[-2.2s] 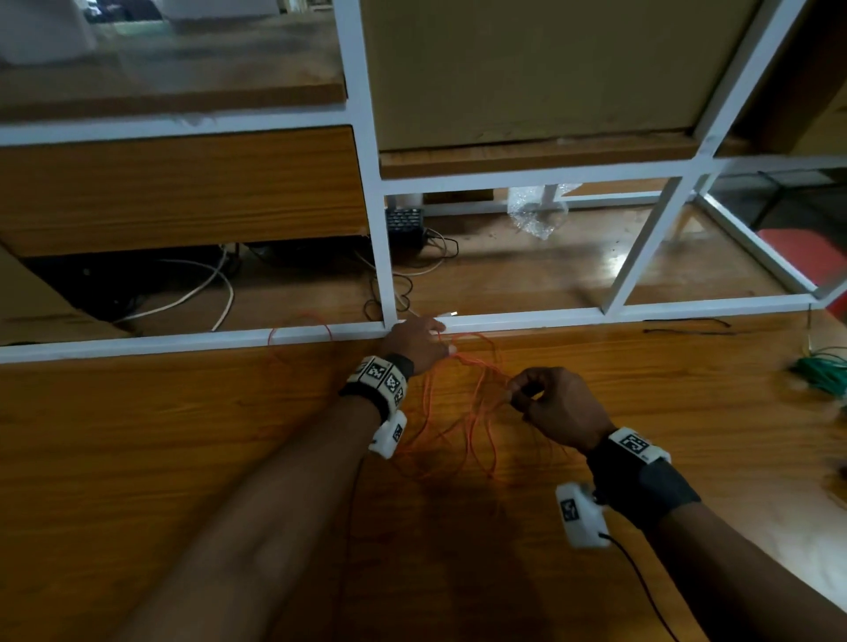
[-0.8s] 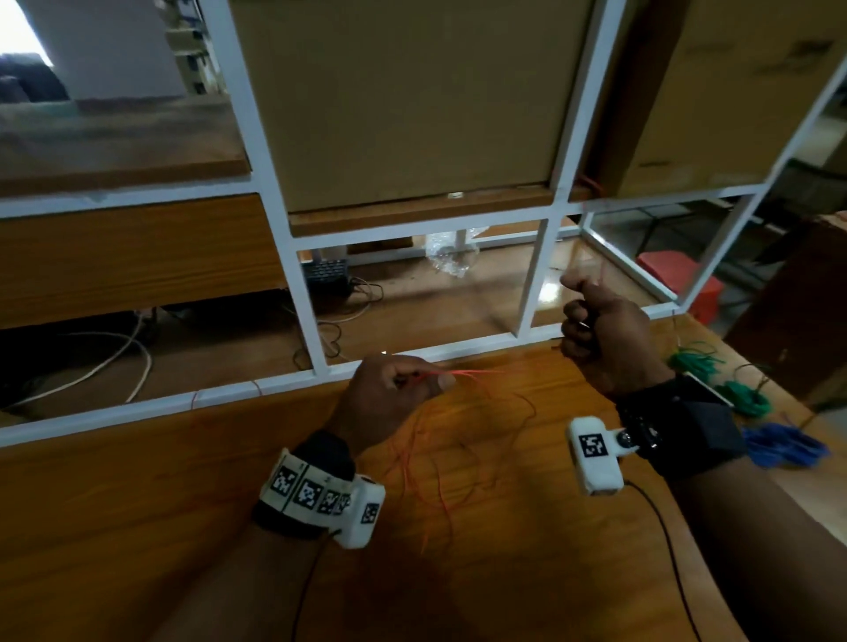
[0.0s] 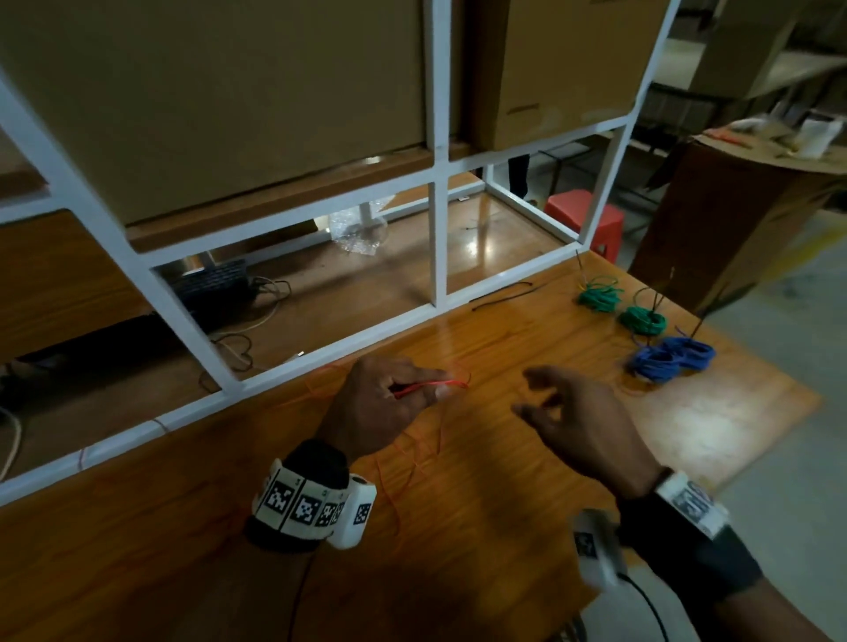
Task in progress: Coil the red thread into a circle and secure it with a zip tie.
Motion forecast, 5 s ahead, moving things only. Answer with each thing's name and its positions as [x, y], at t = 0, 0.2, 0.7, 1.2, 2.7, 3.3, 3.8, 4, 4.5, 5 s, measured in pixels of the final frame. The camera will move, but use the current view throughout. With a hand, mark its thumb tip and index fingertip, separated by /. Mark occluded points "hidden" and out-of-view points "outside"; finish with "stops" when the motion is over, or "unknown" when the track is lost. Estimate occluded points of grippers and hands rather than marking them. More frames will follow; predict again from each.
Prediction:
red thread: [417, 410] [445, 423] [465, 420] [492, 393] [456, 384] [474, 385] [427, 431] [478, 384] [425, 413] [410, 407]
left hand: [445, 387]/[453, 368] [463, 407]/[480, 391] [473, 395]/[494, 388] [501, 363]/[507, 391] [417, 395]/[408, 383] [473, 386]/[451, 363] [444, 380]/[438, 374] [509, 388]/[502, 384] [411, 401]/[411, 411] [429, 367]/[430, 370]
right hand: [512, 403]/[519, 369] [504, 384]/[487, 346] [509, 398]/[479, 390] [537, 378]/[523, 374] [633, 369]/[621, 384] [501, 379]/[506, 392] [530, 414]/[519, 369] [503, 388]/[486, 363] [568, 378]/[560, 370] [487, 347]/[476, 348]

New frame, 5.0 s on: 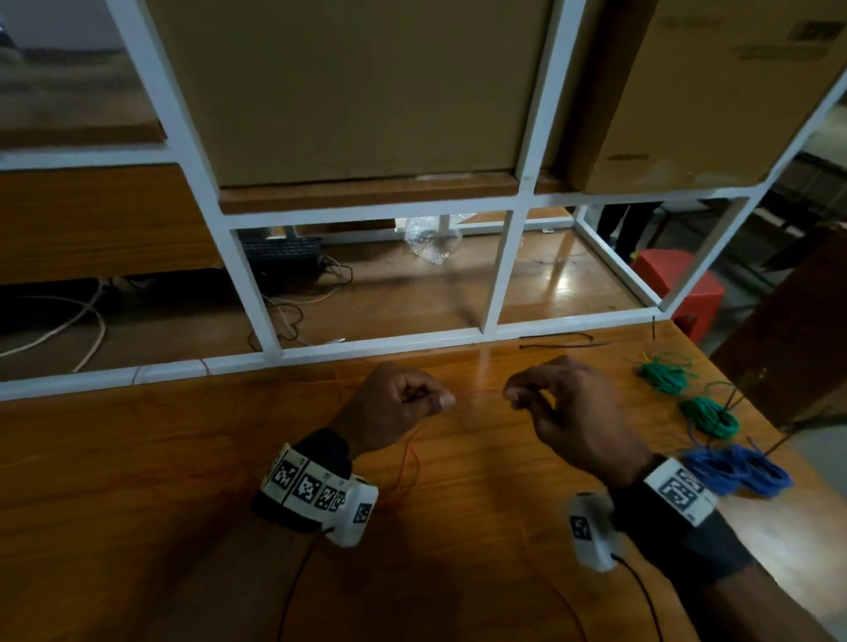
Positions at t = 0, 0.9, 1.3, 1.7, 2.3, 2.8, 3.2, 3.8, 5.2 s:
red thread: [417, 430] [442, 369] [438, 356] [411, 361] [430, 387] [428, 439] [407, 406] [389, 447] [455, 424]
left hand: [448, 397]/[448, 400] [398, 393]/[399, 403] [429, 387]/[434, 386] [385, 378]/[387, 373] [411, 417]/[405, 393] [426, 426]/[429, 420] [384, 414]/[397, 406] [412, 408]/[417, 410] [418, 468]/[422, 480]
right hand: [513, 395]/[502, 393] [615, 322]/[593, 308] [454, 414]/[490, 308] [507, 403]/[524, 323] [539, 355]/[522, 349] [454, 429]/[441, 382] [532, 342]/[516, 338] [448, 404]/[426, 393] [527, 332]/[508, 318]

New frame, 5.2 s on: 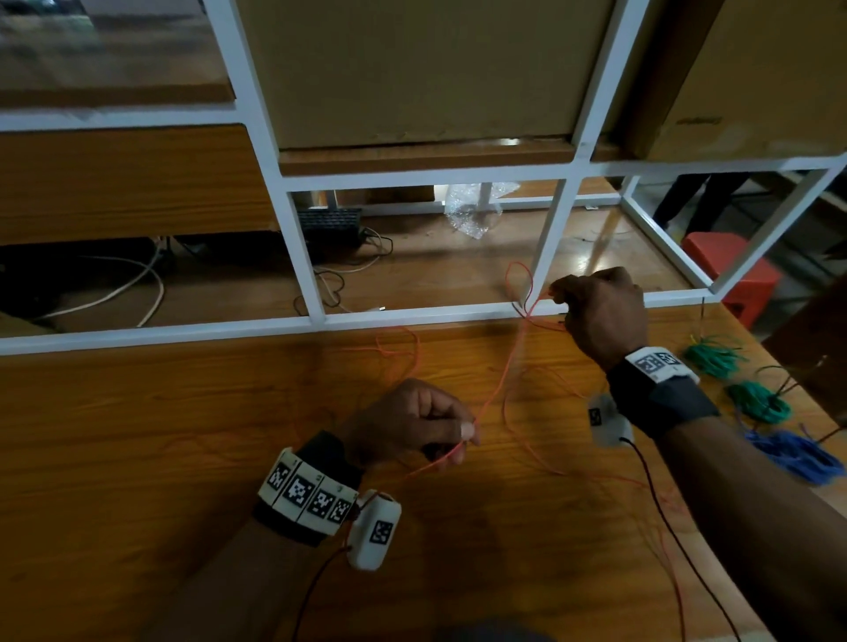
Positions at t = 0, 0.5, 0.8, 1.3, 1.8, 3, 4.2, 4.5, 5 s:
red thread: [500, 387] [484, 378] [483, 353] [504, 379] [604, 394] [637, 431] [620, 366] [693, 338] [562, 430]
left hand: [467, 423]/[469, 435] [483, 353]/[485, 358] [446, 325]/[451, 327] [444, 363]/[446, 362] [570, 352]/[575, 369] [605, 455]/[592, 468] [601, 345]/[609, 368] [580, 404]/[569, 415] [553, 366]/[550, 340]
right hand: [575, 302]/[556, 288] [463, 396]/[479, 435] [510, 374]/[503, 388] [530, 413]/[518, 426] [613, 449]/[604, 486] [732, 370]/[701, 353] [660, 336]/[630, 326] [669, 327]/[637, 327] [551, 436]/[527, 467]

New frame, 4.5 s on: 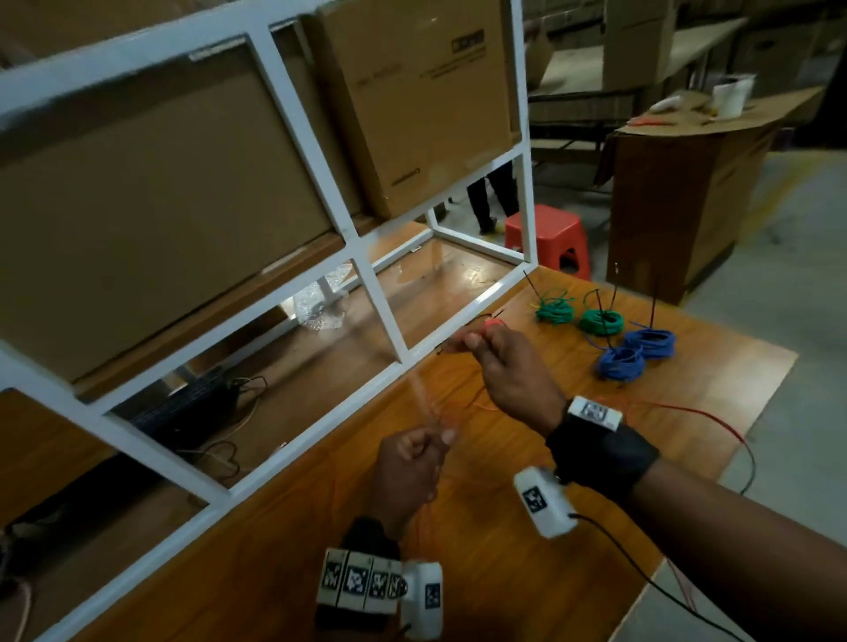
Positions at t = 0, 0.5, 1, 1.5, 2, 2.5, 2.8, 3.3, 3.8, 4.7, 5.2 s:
red thread: [490, 328] [441, 468] [468, 353] [460, 414] [454, 447] [479, 331] [485, 359] [456, 435] [483, 340] [464, 342] [458, 419]
left hand: [452, 431]/[455, 443] [399, 422]/[390, 401] [451, 437]/[457, 446] [395, 419]/[395, 416] [407, 373]/[416, 391] [462, 432]/[463, 445] [447, 435]/[446, 429] [426, 394]/[430, 391] [456, 457]/[457, 473] [466, 426]/[475, 418] [422, 428]/[426, 420]
right hand: [468, 332]/[451, 345] [437, 478]/[438, 518] [481, 314]/[460, 318] [450, 423]/[459, 451] [438, 431]/[435, 461] [498, 304]/[474, 292] [467, 357]/[455, 376] [439, 427]/[430, 445] [463, 345]/[451, 366] [472, 314]/[444, 325] [444, 436]/[452, 461]

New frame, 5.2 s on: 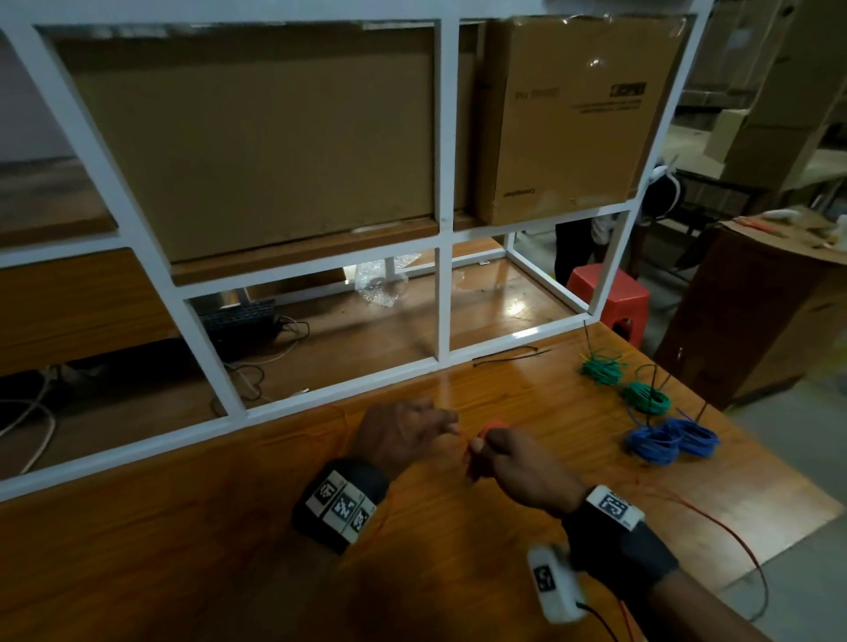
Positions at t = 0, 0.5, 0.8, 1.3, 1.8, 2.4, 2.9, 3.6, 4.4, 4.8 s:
red thread: [490, 429] [505, 394] [539, 374] [495, 455] [504, 412] [509, 430] [531, 409] [536, 469] [539, 425] [540, 498]
left hand: [456, 423]/[459, 418] [483, 421]/[494, 410] [489, 443]/[493, 448] [466, 437]/[466, 433] [485, 403]/[484, 390] [487, 436]/[497, 430] [504, 396]/[520, 390] [508, 417]/[505, 425] [515, 453]/[520, 463] [514, 440]/[508, 415]
right hand: [470, 439]/[469, 465] [518, 361]/[496, 361] [563, 354]/[536, 346] [488, 435]/[482, 468] [519, 386]/[503, 406] [497, 423]/[497, 459] [538, 374]/[514, 393] [520, 438]/[517, 484] [517, 432]/[531, 452] [522, 461]/[520, 511]

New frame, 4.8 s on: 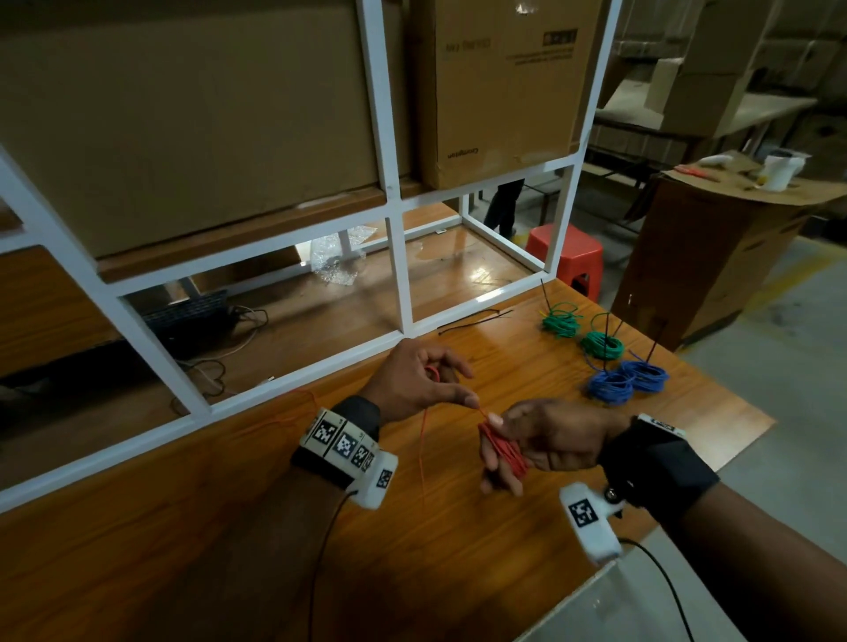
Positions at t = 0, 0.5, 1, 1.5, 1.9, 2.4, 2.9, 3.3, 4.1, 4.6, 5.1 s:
red thread: [504, 447] [521, 425] [507, 452] [508, 430] [520, 418] [509, 354] [511, 426] [523, 332] [536, 417] [539, 294] [505, 410]
left hand: [476, 398]/[468, 374] [461, 378]/[460, 353] [437, 332]/[448, 334] [426, 336]/[435, 338] [440, 336]/[450, 340] [482, 395]/[476, 368] [468, 363]/[469, 357] [505, 385]/[513, 386] [463, 334]/[463, 333] [502, 372]/[508, 376] [461, 360]/[461, 362]
right hand: [485, 416]/[486, 462] [506, 388]/[502, 417] [486, 414]/[489, 463] [495, 400]/[484, 432] [510, 397]/[494, 420] [504, 377]/[496, 377] [499, 429]/[491, 452] [539, 296]/[512, 294] [517, 391]/[509, 426] [562, 262]/[533, 263] [488, 384]/[485, 428]

